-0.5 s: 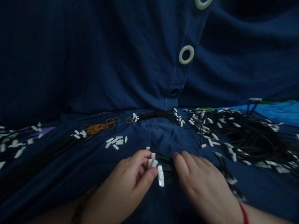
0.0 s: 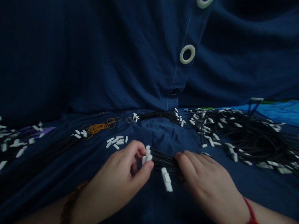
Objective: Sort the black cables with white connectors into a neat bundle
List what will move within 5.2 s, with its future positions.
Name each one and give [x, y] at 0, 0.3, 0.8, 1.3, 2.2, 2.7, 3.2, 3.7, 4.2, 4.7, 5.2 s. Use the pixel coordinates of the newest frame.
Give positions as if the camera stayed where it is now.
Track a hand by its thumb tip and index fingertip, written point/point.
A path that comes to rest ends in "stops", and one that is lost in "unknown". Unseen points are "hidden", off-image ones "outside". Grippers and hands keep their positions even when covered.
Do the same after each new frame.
bundle of black cables with white connectors: [180, 168] [183, 174] [192, 180] [180, 160] [184, 177] [190, 177] [186, 176] [185, 177] [192, 173] [184, 170] [184, 180]
left hand: [150, 161]/[147, 155] [156, 171]/[165, 164] [165, 181]/[165, 173] [142, 150]/[142, 153] [156, 164]/[158, 171] [156, 154]/[158, 157] [160, 184]/[160, 182] [161, 187]/[163, 186] [161, 197]/[167, 178] [146, 171]/[150, 173] [148, 197]/[155, 183]
right hand: [188, 165]/[175, 164] [182, 170]/[172, 165] [172, 177]/[164, 171] [208, 176]/[205, 177] [206, 182]/[200, 176] [218, 160]/[209, 153] [207, 172]/[196, 165] [206, 191]/[199, 180] [220, 177]/[214, 178] [211, 178]/[203, 169] [219, 191]/[206, 182]

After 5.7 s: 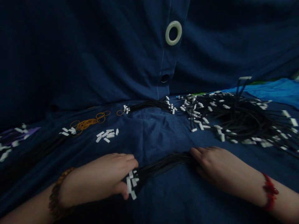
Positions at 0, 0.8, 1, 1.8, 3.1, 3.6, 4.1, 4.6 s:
bundle of black cables with white connectors: [167, 162] [154, 120] [146, 98] [146, 92] [147, 112] stops
neat bundle of black cables with white connectors: [149, 105] [149, 105] [149, 105] [149, 105] [145, 94] [146, 111] [150, 116] [150, 103]
left hand: [129, 195]/[133, 179] [132, 132]/[135, 132] [132, 109]/[131, 108] [138, 105]/[137, 103] [132, 91]/[131, 94] [130, 117]/[131, 115] [138, 120]/[135, 125] [140, 109]/[140, 105]
right hand: [201, 163]/[196, 163] [182, 126]/[179, 122] [164, 106]/[166, 102] [158, 97]/[161, 94] [153, 104]/[155, 85] [167, 116]/[163, 112] [166, 120]/[163, 112] [148, 124]/[148, 117]

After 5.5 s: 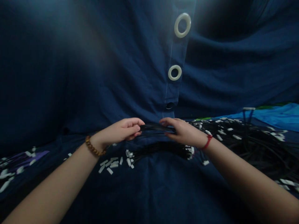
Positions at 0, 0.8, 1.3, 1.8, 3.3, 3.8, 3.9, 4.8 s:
neat bundle of black cables with white connectors: [154, 129] [158, 143] [159, 147] stops
left hand: [142, 127]/[145, 130] [141, 150]/[138, 152] [138, 134]/[138, 137] [138, 139]/[140, 134] [132, 137]/[134, 135] [134, 139]/[138, 138] [134, 143]/[137, 143] [143, 160]/[141, 152]
right hand: [167, 134]/[160, 123] [182, 144]/[178, 142] [173, 135]/[173, 135] [179, 138]/[177, 135] [175, 126]/[175, 126] [175, 129]/[172, 132] [176, 135]/[174, 136] [173, 153]/[172, 145]

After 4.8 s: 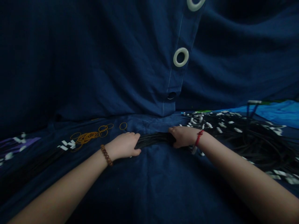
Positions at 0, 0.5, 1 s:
neat bundle of black cables with white connectors: [156, 138] [155, 136] [157, 125]
left hand: [141, 150]/[139, 142] [139, 146]/[139, 142] [143, 138]/[141, 139]
right hand: [171, 144]/[170, 136] [170, 143]/[171, 138] [177, 125]/[178, 124]

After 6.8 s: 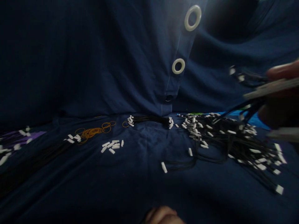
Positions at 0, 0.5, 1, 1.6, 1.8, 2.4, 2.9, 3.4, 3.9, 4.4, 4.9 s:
handful of black cables with white connectors: [200, 153] [168, 176] [183, 159] [185, 165] [183, 164] [179, 168] [163, 145] [178, 172] [177, 169] [175, 169] [161, 146]

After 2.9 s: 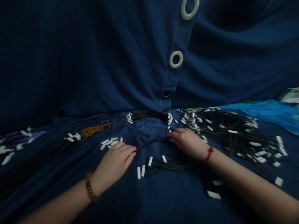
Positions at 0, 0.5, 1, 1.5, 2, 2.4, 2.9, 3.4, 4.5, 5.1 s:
handful of black cables with white connectors: [161, 141] [175, 166] [174, 163] [171, 163] [160, 142] [174, 162] [163, 162] [157, 135] [158, 146] [149, 109]
left hand: [136, 153]/[138, 151] [153, 188]/[161, 171] [135, 150]/[140, 153] [132, 144]/[133, 142] [133, 152]/[135, 149] [140, 170]/[144, 154] [135, 154]/[138, 159] [131, 150]/[131, 137] [133, 159]/[137, 157] [134, 112]/[134, 114]
right hand: [173, 136]/[169, 135] [192, 177]/[190, 184] [211, 183]/[197, 172] [195, 185]/[180, 163] [173, 143]/[170, 140] [184, 169]/[179, 164] [184, 164]/[179, 165] [183, 137]/[188, 146] [183, 149]/[179, 149] [164, 115]/[166, 112]

